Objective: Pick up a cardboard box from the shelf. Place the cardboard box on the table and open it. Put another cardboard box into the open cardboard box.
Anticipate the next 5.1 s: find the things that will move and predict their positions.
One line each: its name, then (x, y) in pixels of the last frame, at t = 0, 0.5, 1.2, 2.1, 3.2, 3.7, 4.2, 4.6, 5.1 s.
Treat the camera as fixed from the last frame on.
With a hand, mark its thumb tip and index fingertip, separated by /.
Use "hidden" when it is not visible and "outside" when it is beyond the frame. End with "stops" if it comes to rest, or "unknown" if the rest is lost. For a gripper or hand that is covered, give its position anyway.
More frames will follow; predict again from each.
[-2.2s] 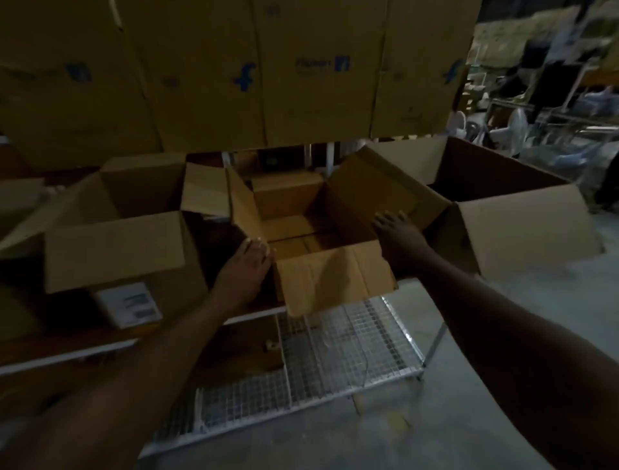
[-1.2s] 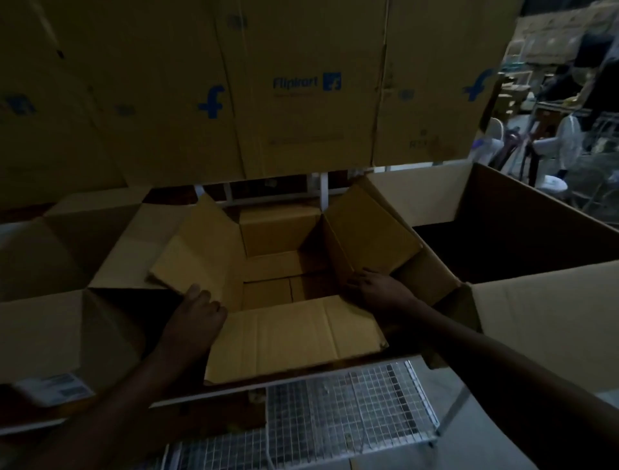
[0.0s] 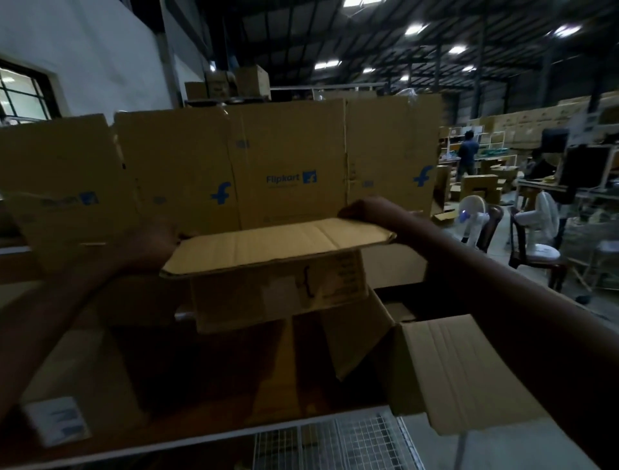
shallow brown cardboard box: (307, 278) (376, 191) (482, 245) (455, 284) (446, 295) stops
cardboard box with white label: (68, 373) (68, 373) (68, 373) (68, 373) (68, 373) (68, 373) (68, 373) (68, 373) (90, 349)

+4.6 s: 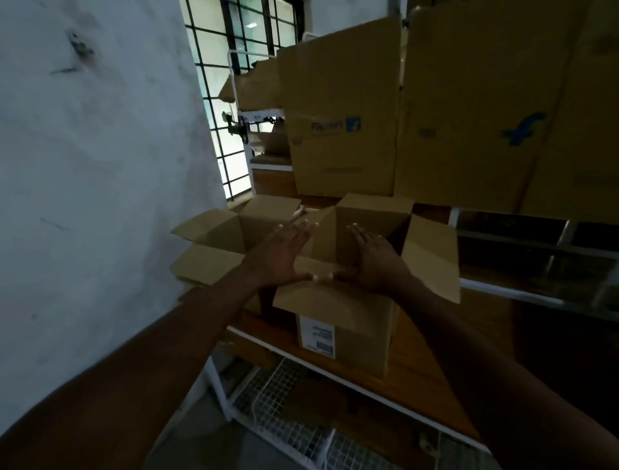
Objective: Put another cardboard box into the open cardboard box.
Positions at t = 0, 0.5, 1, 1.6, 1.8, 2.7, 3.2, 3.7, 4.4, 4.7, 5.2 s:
cardboard box with white label: (353, 291) (350, 285) (364, 263) (528, 159) outside hidden hidden hidden outside hidden outside
left hand: (316, 276)/(313, 222) (325, 290)/(318, 270) (339, 274)/(337, 258) (535, 216)/(525, 191) outside unknown
right hand: (330, 272)/(352, 223) (348, 294)/(352, 277) (371, 274)/(377, 263) (612, 225)/outside outside unknown

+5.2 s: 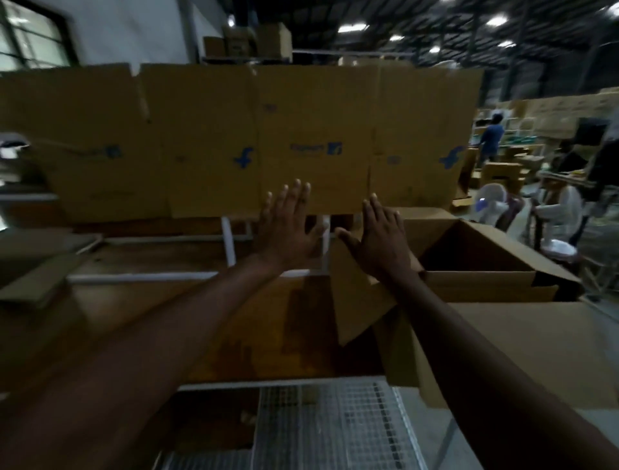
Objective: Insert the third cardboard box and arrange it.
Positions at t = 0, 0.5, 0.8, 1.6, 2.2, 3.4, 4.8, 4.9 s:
small pale cardboard box: (34, 281) (34, 281) (34, 281) (2, 298) (9, 296) (208, 184) (475, 183) (473, 188)
left hand: (326, 222)/(304, 184) (12, 248)/outside outside outside outside (70, 227)/(96, 200) (404, 192)/(409, 187) (409, 198)/(413, 191)
right hand: (340, 227)/(368, 203) (58, 232)/(107, 199) outside outside outside (160, 251)/(157, 230) (554, 194)/(540, 175) (550, 200)/(536, 182)

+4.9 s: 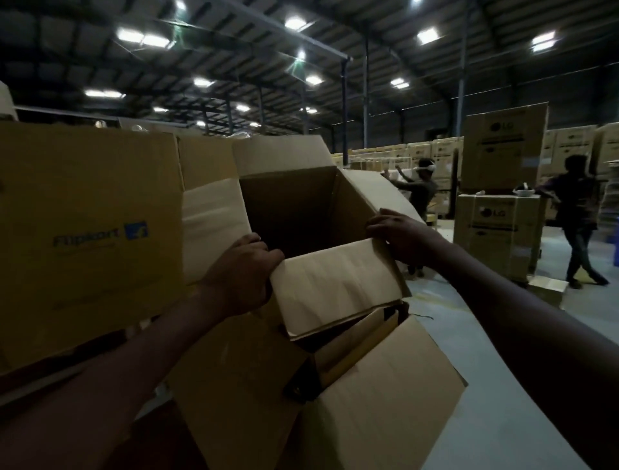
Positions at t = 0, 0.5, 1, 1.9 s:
small pale cardboard box: (309, 247) (315, 259) (326, 258) (317, 300)
left hand: (269, 282)/(270, 272) (289, 284)/(291, 271) (314, 265)/(315, 266) (316, 339)/(308, 334)
right hand: (381, 248)/(366, 236) (375, 239)/(361, 235) (363, 241)/(355, 232) (367, 304)/(366, 295)

